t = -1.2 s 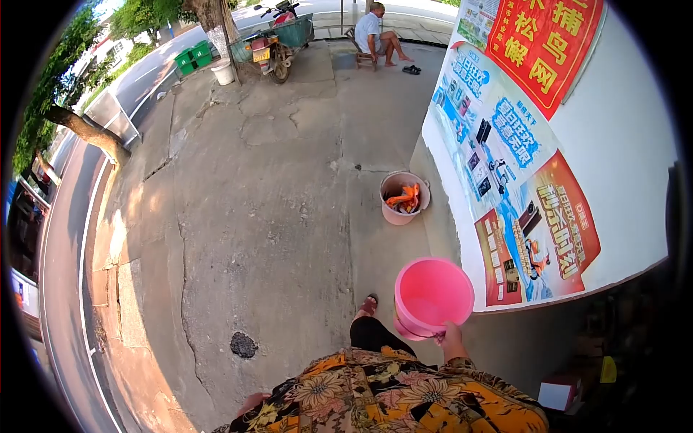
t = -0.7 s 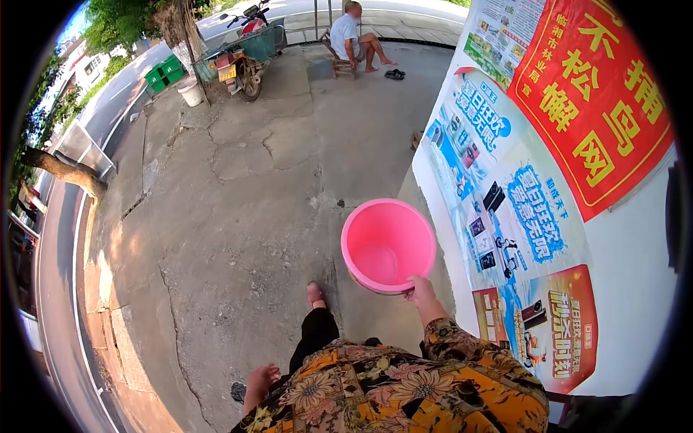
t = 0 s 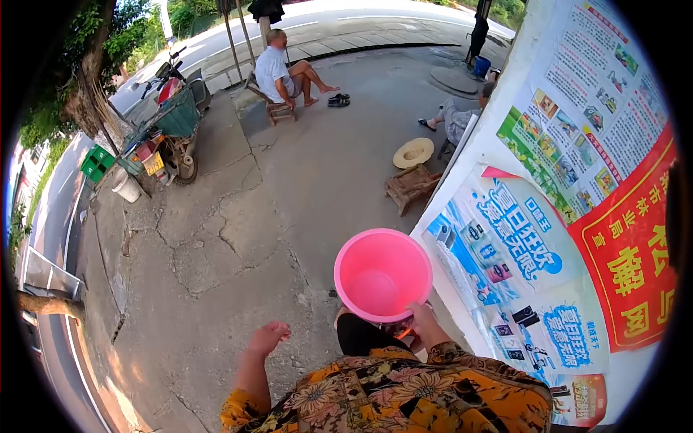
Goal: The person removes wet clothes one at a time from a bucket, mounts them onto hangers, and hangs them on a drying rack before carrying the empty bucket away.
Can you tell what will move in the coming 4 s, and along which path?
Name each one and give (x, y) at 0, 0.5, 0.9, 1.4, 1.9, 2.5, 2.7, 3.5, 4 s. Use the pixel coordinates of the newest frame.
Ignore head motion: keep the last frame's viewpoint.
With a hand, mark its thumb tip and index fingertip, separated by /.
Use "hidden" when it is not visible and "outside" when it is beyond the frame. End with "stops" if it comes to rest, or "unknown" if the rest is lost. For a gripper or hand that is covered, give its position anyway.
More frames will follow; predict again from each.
pink plastic bucket: (382, 276) (320, 161) (329, 110) (359, 75) (338, 48) (358, 51) (370, 48) (397, 37) (421, 34)
left hand: (284, 328)/(287, 329) (289, 181)/(298, 190) (304, 125)/(306, 131) (339, 62)/(344, 64) (328, 42)/(332, 43) (351, 43)/(351, 45) (359, 41)/(360, 42) (393, 32)/(394, 33) (413, 28)/(413, 28)
right hand: (407, 304)/(405, 303) (351, 180)/(350, 181) (352, 120)/(353, 121) (372, 96)/(375, 98) (389, 71)/(388, 75) (423, 99)/(423, 105) (424, 94)/(423, 96) (446, 77)/(448, 80) (460, 70)/(460, 71)

